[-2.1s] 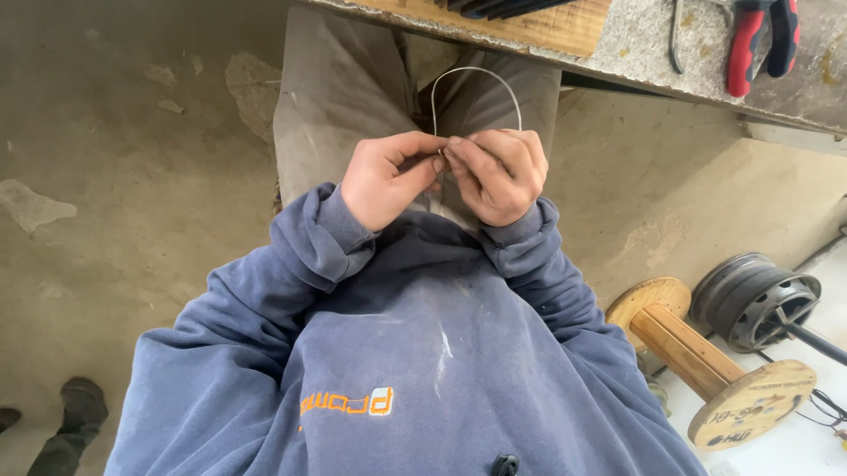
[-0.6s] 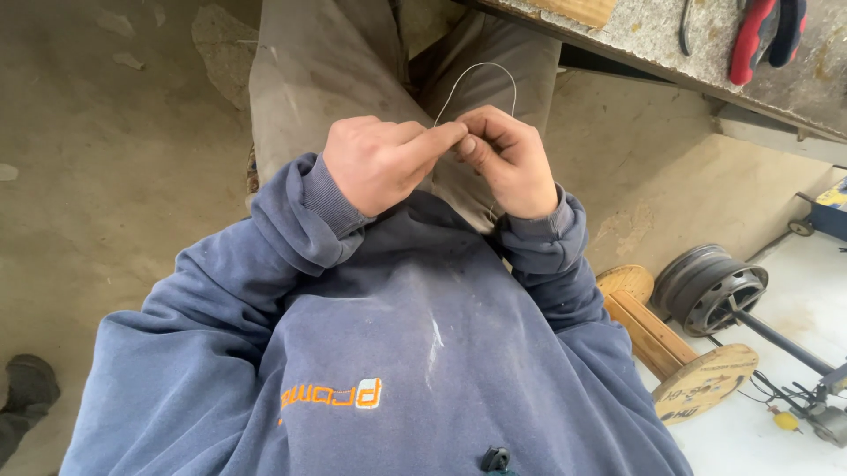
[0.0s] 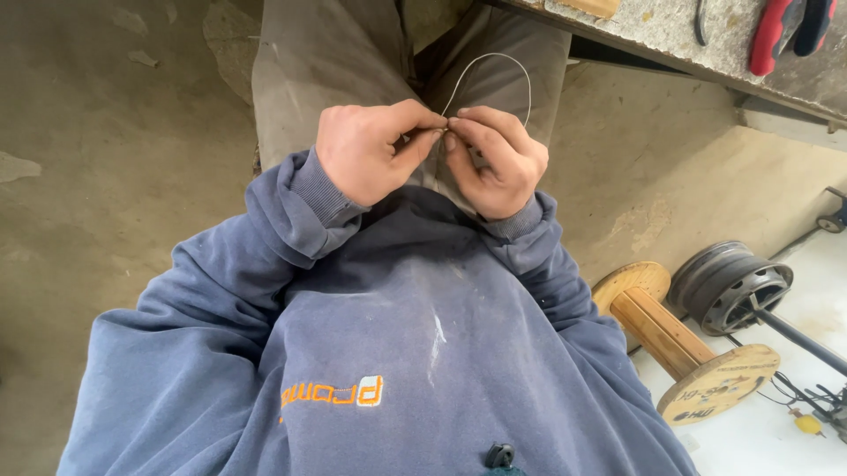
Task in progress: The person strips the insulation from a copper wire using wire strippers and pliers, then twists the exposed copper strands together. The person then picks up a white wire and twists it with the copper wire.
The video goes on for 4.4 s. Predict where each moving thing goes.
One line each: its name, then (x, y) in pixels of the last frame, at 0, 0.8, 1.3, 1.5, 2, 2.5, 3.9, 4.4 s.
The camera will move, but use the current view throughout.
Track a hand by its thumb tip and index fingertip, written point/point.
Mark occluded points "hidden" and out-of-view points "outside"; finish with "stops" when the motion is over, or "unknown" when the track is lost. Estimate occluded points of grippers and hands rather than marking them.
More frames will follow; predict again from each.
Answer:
thin white wire: (503, 54) (497, 49) (509, 47) (510, 47) (511, 47) (517, 46) (537, 50) (559, 71)
copper wire piece: hidden (438, 128) (450, 125) (448, 122) (450, 122) (446, 122) (441, 132) (457, 144)
left hand: (435, 130)/(437, 123) (416, 151)/(429, 111) (452, 130)/(449, 127) (450, 128)/(452, 120) (444, 126)/(452, 122) (436, 125)/(442, 128) (420, 145)/(428, 151) (445, 157)/(441, 167)
right hand: (449, 131)/(455, 120) (469, 125)/(470, 111) (469, 124)/(476, 109) (477, 119)/(481, 106) (492, 107)/(496, 102) (503, 103)/(506, 99) (546, 74)/(551, 80) (480, 142)/(467, 121)

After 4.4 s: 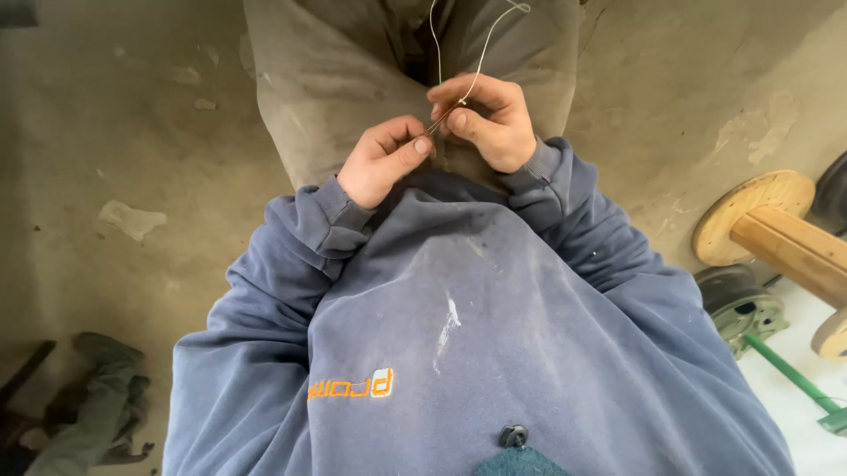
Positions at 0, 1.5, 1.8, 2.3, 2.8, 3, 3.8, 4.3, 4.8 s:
thin white wire: (516, 7) (627, 30) (641, 30) (623, 50) (644, 38) (645, 29) (606, 58) (602, 45) (602, 53)
copper wire piece: (434, 124) (415, 118) (447, 140) (424, 113) (433, 142) (521, 109) (360, 144) (380, 146) (410, 169)
left hand: (425, 142)/(429, 151) (430, 123)/(456, 115) (394, 131)/(416, 138) (446, 170)/(466, 127) (379, 138)/(393, 136) (176, 115)/(206, 119) (336, 130)/(383, 154) (335, 127)/(384, 146) (319, 95)/(353, 126)
right hand: (453, 116)/(437, 97) (508, 104)/(489, 112) (530, 123)/(508, 123) (523, 147)/(512, 126) (549, 141)/(520, 137) (636, 114)/(602, 111) (494, 148)/(477, 142) (497, 172)/(463, 114) (490, 151)/(484, 160)

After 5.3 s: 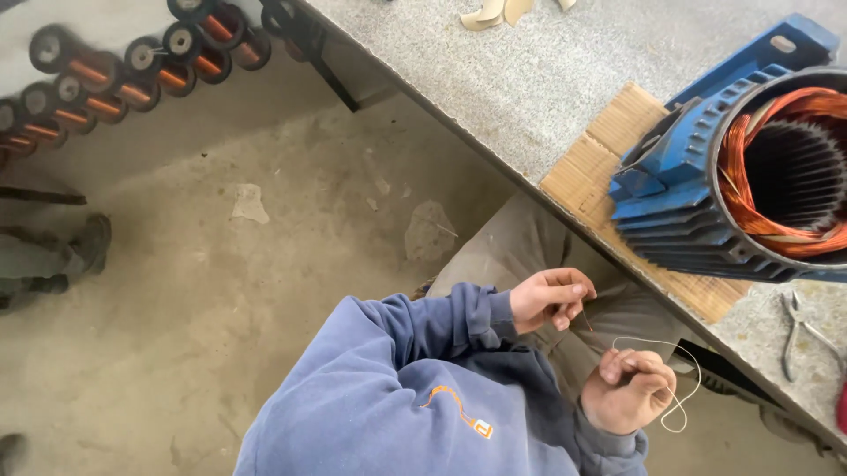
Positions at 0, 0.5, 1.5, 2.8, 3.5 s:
thin white wire: (696, 368) (688, 364) (665, 351) (685, 341) (724, 342)
copper wire piece: (588, 324) (579, 338) (599, 313) (566, 327) (626, 405)
left hand: (580, 291)/(589, 300) (578, 290)/(576, 319) (593, 338)/(598, 351) (561, 254)/(572, 263) (682, 382)/(751, 387)
right hand: (656, 386)/(638, 371) (647, 384)/(625, 370) (622, 373)/(612, 361) (651, 375)/(624, 362) (640, 385)/(622, 398)

